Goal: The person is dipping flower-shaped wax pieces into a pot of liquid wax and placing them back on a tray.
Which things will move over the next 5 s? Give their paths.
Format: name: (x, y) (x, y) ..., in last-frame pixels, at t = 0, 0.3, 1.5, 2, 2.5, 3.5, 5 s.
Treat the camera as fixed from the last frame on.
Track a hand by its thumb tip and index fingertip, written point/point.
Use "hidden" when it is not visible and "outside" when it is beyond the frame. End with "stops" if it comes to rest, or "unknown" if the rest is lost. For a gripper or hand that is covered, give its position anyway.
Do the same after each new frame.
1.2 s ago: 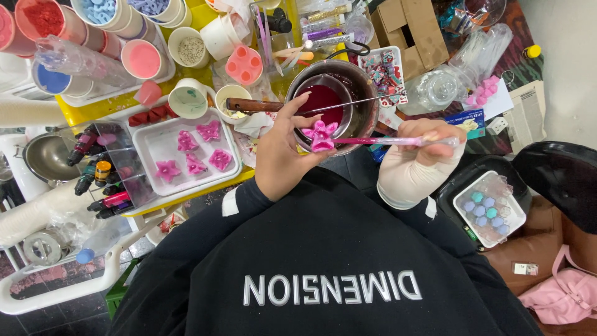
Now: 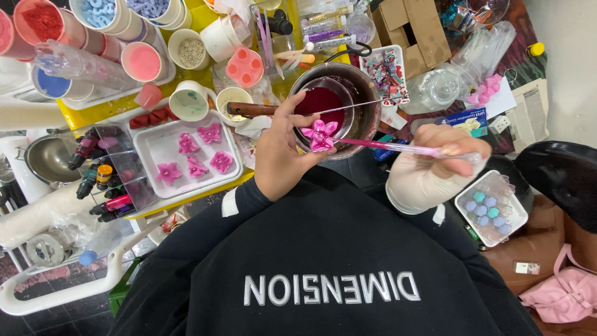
pink wax flower: (320, 135) (318, 138) (319, 139) (324, 144) (326, 147) (328, 146) (176, 173)
plastic pipette: (406, 148) (404, 147) (403, 142) (394, 136) (383, 134) (391, 133) (382, 115)
left hand: (332, 151)/(299, 91) (329, 152)/(296, 94) (330, 153)/(296, 93) (332, 162)/(302, 95) (334, 162)/(296, 91) (337, 164)/(298, 91) (195, 182)/(169, 162)
right hand: (462, 174)/(448, 150) (463, 162)/(447, 147) (464, 157)/(448, 147) (447, 150)/(436, 136) (434, 141)/(422, 128) (448, 140)/(434, 131) (430, 110)/(421, 114)

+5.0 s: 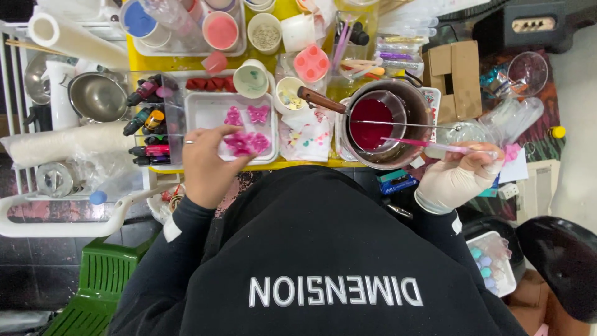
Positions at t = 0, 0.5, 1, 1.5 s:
pink wax flower: (240, 143) (211, 113) (210, 110) (210, 116)
left hand: (253, 156)/(238, 130) (225, 123)/(206, 106) (217, 121)/(202, 103) (205, 125)/(198, 102)

